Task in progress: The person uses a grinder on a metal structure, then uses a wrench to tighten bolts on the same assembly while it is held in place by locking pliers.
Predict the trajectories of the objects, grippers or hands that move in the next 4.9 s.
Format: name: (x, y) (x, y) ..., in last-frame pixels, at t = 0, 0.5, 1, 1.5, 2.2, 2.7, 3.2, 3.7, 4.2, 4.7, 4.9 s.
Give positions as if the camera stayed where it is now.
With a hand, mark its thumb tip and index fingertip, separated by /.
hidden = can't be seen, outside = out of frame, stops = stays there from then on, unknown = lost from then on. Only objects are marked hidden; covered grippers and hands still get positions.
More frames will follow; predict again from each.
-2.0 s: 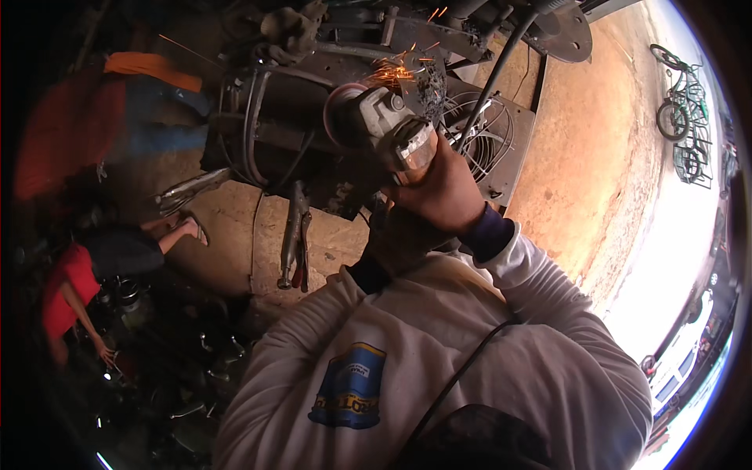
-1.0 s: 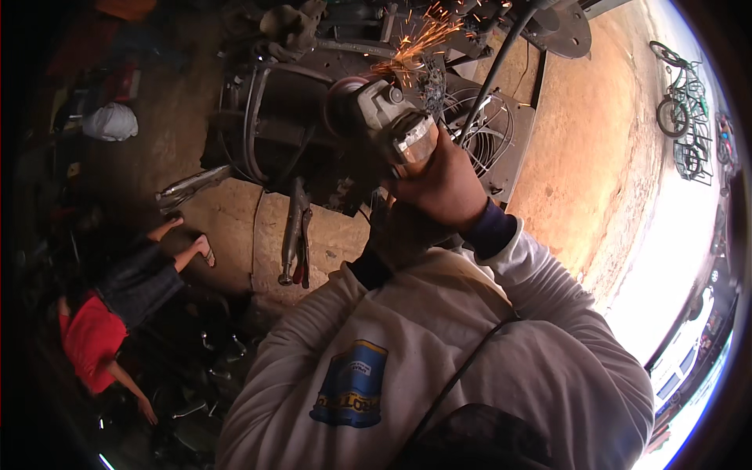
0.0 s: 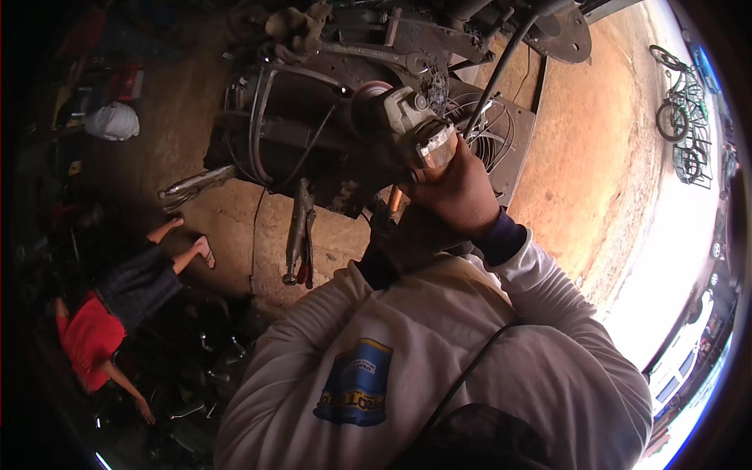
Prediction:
angle grinder with reddish sanding disc: (417, 132) (400, 133) (398, 132) (401, 131) (404, 118) (407, 117) (454, 119) (485, 154) (395, 223) (372, 195) (371, 195)
left hand: (463, 231)/(471, 200) (459, 235)/(463, 197) (457, 227)/(445, 189) (453, 228)/(441, 189) (459, 218)/(449, 176) (463, 221)/(454, 176) (476, 226)/(473, 188) (476, 234)/(464, 191) (385, 266)/(366, 243) (379, 207)/(353, 190) (379, 206)/(353, 185)
right hand: (410, 185)/(433, 138) (397, 188)/(427, 144) (397, 187)/(425, 143) (396, 182)/(423, 137) (398, 176)/(430, 138) (397, 173)/(434, 140) (433, 178)/(459, 125) (463, 223)/(462, 168) (491, 239)/(492, 226) (512, 260)/(515, 254) (515, 258)/(518, 252)

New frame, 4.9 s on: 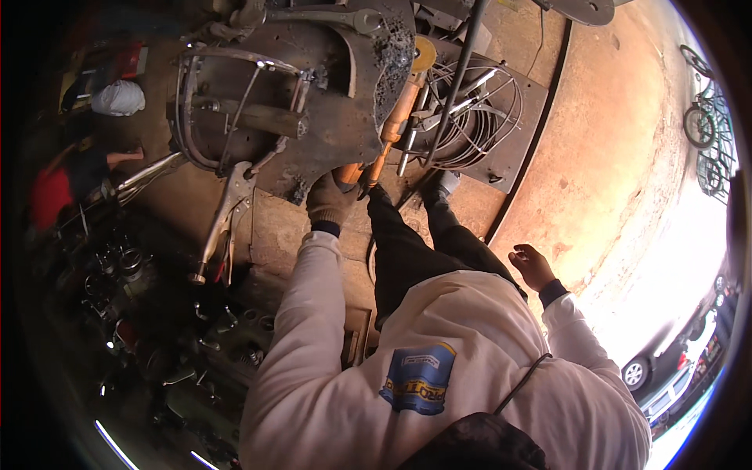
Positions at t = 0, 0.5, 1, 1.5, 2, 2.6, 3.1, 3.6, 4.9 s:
angle grinder with reddish sanding disc: (349, 174) hidden hidden hidden hidden (358, 143) hidden hidden hidden
left hand: (359, 185)/(332, 162) (368, 150)/(350, 129) (378, 139)/(356, 121) (377, 142)/(355, 124) (371, 156)/(349, 135) (323, 265)/(307, 248) (273, 290)/(275, 260) (222, 236)/(225, 214) (193, 111)/(192, 93)
right hand: (509, 255)/(514, 248) (510, 251)/(515, 244) (514, 254)/(519, 248) (514, 244)/(519, 239) (504, 236)/(510, 230) (469, 203)/(478, 200) (440, 243)/(448, 247) (400, 246)/(409, 250) (343, 255)/(351, 260)

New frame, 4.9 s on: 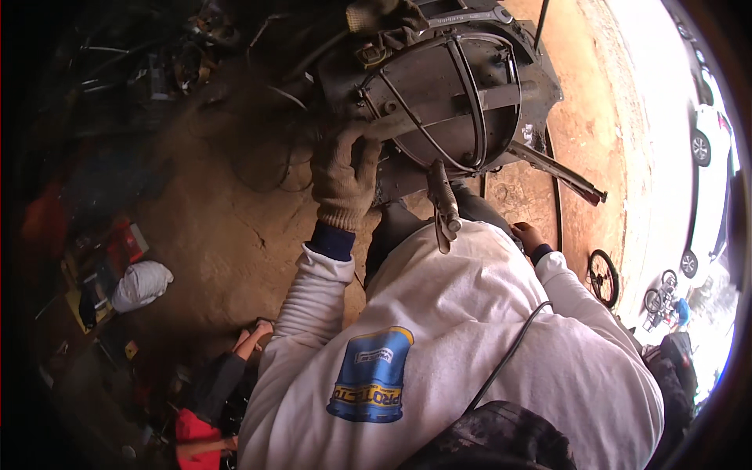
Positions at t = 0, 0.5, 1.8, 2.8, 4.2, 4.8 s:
left hand: (377, 142)/(363, 124) (376, 145)/(361, 128) (377, 136)/(363, 116) (330, 141)/(318, 131) (331, 150)/(310, 146) (341, 134)/(320, 134)
right hand: (508, 226)/(510, 229) (508, 239)/(511, 244) (491, 236)/(494, 240) (498, 200)/(496, 205) stops

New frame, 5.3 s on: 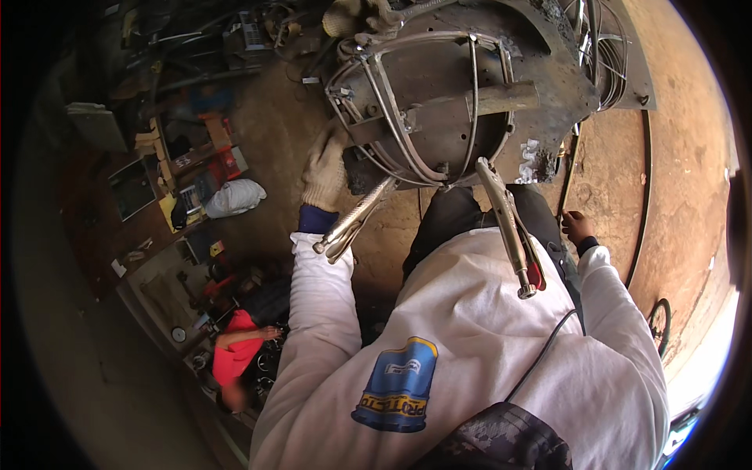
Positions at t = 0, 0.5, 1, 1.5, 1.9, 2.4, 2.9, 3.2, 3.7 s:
left hand: (342, 142)/(334, 127) (332, 141)/(328, 131) (321, 152)/(319, 134) (311, 150)/(309, 134) (313, 149)/(312, 134) (318, 146)/(317, 133) (317, 137)/(305, 132) (335, 134)/(326, 123) (340, 125)/(332, 123)
right hand: (562, 208)/(559, 217) (560, 199)/(560, 205) (562, 196)/(563, 201) (558, 195)/(558, 204) (559, 193)/(559, 201) (563, 189)/(562, 197) (569, 186)/(567, 192) (580, 180)/(577, 186) (594, 178)/(592, 184)

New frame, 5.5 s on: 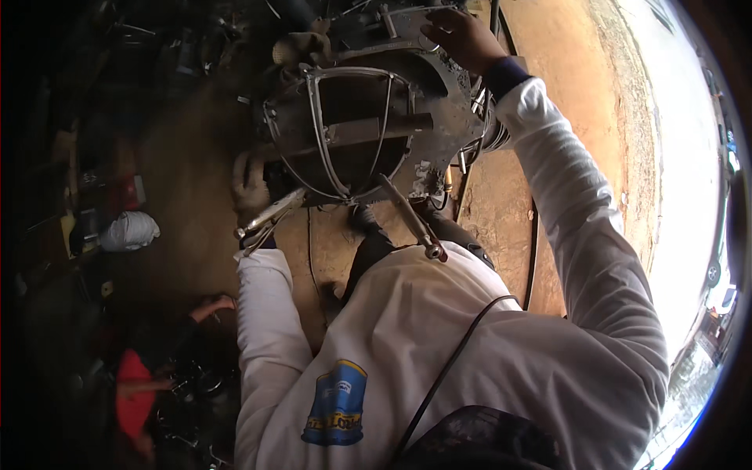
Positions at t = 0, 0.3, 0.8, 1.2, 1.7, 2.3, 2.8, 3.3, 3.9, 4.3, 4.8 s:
large steel wrench: (382, 48) (381, 51) (381, 48) (380, 48) (403, 36) (411, 51) (365, 75) (346, 81) (353, 74) (347, 76) (335, 83)
left hand: (255, 156)/(250, 152) (243, 161)/(244, 159) (241, 164)/(245, 162) (242, 167)/(248, 162) (245, 168)/(246, 163) (251, 162)/(250, 159) (249, 162)/(250, 160) (244, 164)/(250, 160) (245, 152)/(245, 147) (246, 148)/(251, 148) (256, 160)/(255, 153)
right hand: (428, 31)/(436, 21) (408, 46)/(408, 30) (415, 53)/(413, 42) (413, 49)/(412, 38) (432, 31)/(440, 32) (448, 31)/(448, 36) (381, 55)/(386, 54) (348, 55)/(352, 51) (364, 24)/(371, 44) (354, 32)/(367, 43) (331, 6)/(323, 39)

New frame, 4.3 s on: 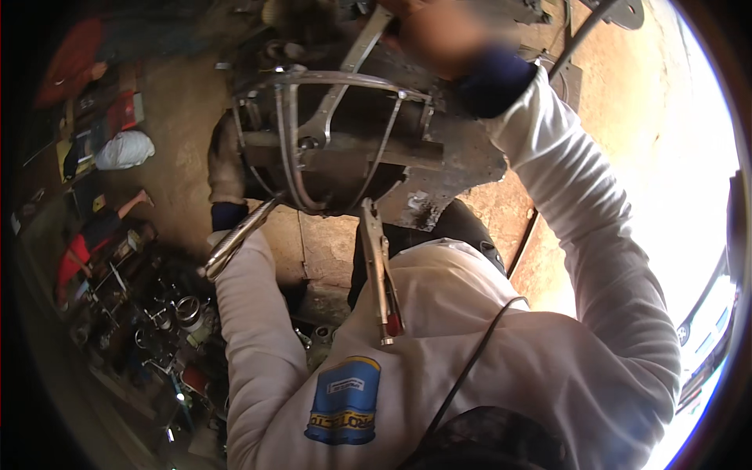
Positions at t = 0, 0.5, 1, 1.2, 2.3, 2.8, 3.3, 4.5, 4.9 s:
large steel wrench: (349, 68) (331, 75) (287, 45) (330, 29) (371, 72) (382, 84) (326, 69) (367, 78) (375, 74)
left hand: (228, 119)/(237, 110) (240, 129)/(242, 116) (234, 130)/(237, 117) (233, 128)/(235, 116) (231, 125)/(239, 117) (231, 124)/(242, 115) (238, 133)/(236, 116) (229, 123)/(239, 114) (231, 124)/(238, 114)
right hand: (374, 3)/(392, 16) outside/(329, 3) outside outside outside/(408, 15) (441, 21)/(417, 40) outside/(316, 13) (424, 2)/(404, 23) outside/(418, 16)

